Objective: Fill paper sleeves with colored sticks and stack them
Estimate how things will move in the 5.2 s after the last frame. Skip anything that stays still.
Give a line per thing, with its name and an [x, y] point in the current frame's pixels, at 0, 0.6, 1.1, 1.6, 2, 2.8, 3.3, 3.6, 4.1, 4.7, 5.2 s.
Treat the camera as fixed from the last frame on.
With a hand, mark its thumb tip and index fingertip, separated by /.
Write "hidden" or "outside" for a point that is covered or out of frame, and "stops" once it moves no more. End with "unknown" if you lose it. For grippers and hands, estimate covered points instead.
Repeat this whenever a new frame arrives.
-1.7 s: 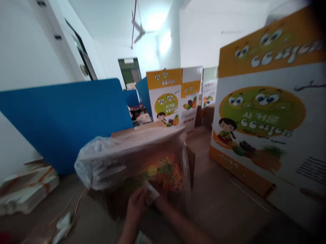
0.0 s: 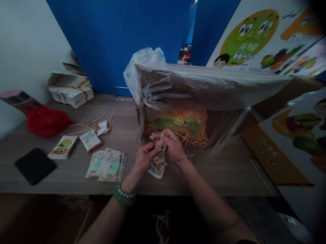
small printed sleeve: [159, 152] [162, 134] [118, 171] [114, 164] [110, 166] stops
stack of empty printed sleeves: [157, 169] [157, 169] [157, 169] [157, 169] [152, 165] [150, 166] stops
left hand: [162, 149]/[160, 152] [163, 132]/[164, 130] [120, 162]/[120, 162] [111, 155]/[111, 152] [147, 173]/[147, 171] [149, 171]/[151, 165] [149, 171]/[152, 165] [149, 172]/[152, 165] [148, 171]/[152, 164] [149, 170]/[151, 164] [149, 171]/[151, 168]
right hand: [161, 134]/[161, 138] [166, 136]/[165, 138] [169, 160]/[168, 161] [165, 160]/[166, 162] [157, 166]/[159, 162] [164, 156]/[162, 156] [161, 152]/[159, 151] [163, 153]/[160, 151] [148, 149]/[147, 148] [154, 147]/[151, 146] [182, 155]/[182, 153]

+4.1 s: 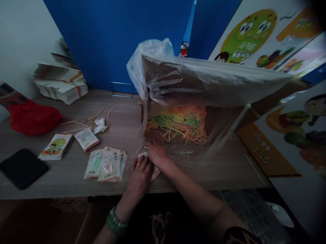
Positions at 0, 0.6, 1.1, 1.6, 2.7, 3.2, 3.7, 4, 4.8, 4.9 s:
stack of empty printed sleeves: [150, 165] [150, 164] [151, 165] [150, 166] [150, 166] [150, 166] [150, 166] [150, 166] [157, 161] [158, 160]
left hand: [150, 170]/[154, 162] [151, 169]/[153, 162] [152, 169]/[154, 166] [152, 134]/[153, 135] [140, 144]/[142, 146] [139, 134]/[142, 128] [137, 136]/[137, 135] [138, 160]/[133, 156] [150, 157]/[150, 149] [150, 155]/[150, 147]
right hand: [150, 147]/[148, 146] [156, 145]/[152, 144] [184, 152]/[183, 150] [194, 150]/[189, 148] [173, 156]/[163, 153] [168, 155]/[167, 145] [182, 154]/[175, 154] [160, 162]/[159, 162] [166, 156]/[164, 158] [167, 156]/[166, 158]

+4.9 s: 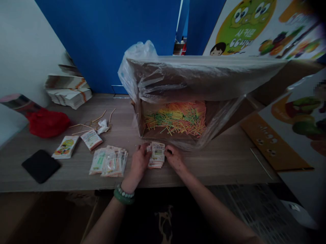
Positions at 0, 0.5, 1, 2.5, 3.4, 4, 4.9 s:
small printed sleeve: [157, 152] [160, 151] [149, 148] [166, 140] [167, 126] [163, 130] [156, 136]
bunch of colored sticks: hidden hidden hidden [179, 113] [173, 117] [170, 121] [171, 123]
left hand: [149, 152]/[149, 144] [162, 150]/[159, 151] [151, 146]/[151, 143] [166, 138]/[169, 139] [170, 124]/[171, 127] unknown
right hand: [165, 152]/[164, 153] [161, 151]/[158, 148] [170, 131]/[171, 128] [177, 115]/[174, 113] [161, 129]/[157, 128] [165, 125]/[164, 124] [168, 122]/[168, 124]

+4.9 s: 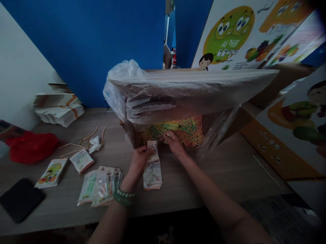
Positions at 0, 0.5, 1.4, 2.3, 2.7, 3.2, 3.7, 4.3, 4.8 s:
small printed sleeve: [152, 151] [156, 145] [164, 134] [130, 176] [101, 177] [102, 185] stops
small printed sleeve: hidden hidden [124, 160] [124, 160] [123, 162] [138, 162] [145, 163] [147, 162] [144, 163]
right hand: [164, 135]/[163, 137] [164, 131]/[165, 133] [165, 126]/[162, 126] [132, 183]/[131, 184] [132, 161]/[131, 158] [142, 167]/[141, 170] [164, 141]/[161, 142] [161, 132]/[160, 131] unknown

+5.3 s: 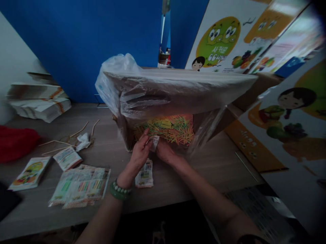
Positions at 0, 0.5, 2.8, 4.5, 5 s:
small printed sleeve: [153, 143] [147, 146] [158, 134] [141, 157] [139, 157]
left hand: [153, 142]/[156, 140] [149, 145]/[151, 144] [160, 135]/[161, 132] [145, 154]/[145, 154] [141, 155]/[138, 161]

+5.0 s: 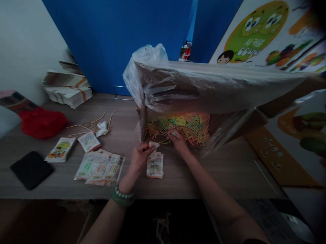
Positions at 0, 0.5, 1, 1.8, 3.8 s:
small printed sleeve: [153, 149] [156, 149] [157, 150] [147, 160] [111, 167]
bunch of colored sticks: [174, 134] [166, 135] [160, 144] hidden hidden
left hand: [154, 148]/[151, 153] [161, 149]/[157, 153] [161, 150]/[159, 153] [154, 158]/[155, 153] [151, 151]/[152, 150]
right hand: [169, 134]/[169, 135] [169, 124]/[168, 127] [159, 137]/[160, 141] [155, 157]/[156, 160] [160, 129]/[158, 127]

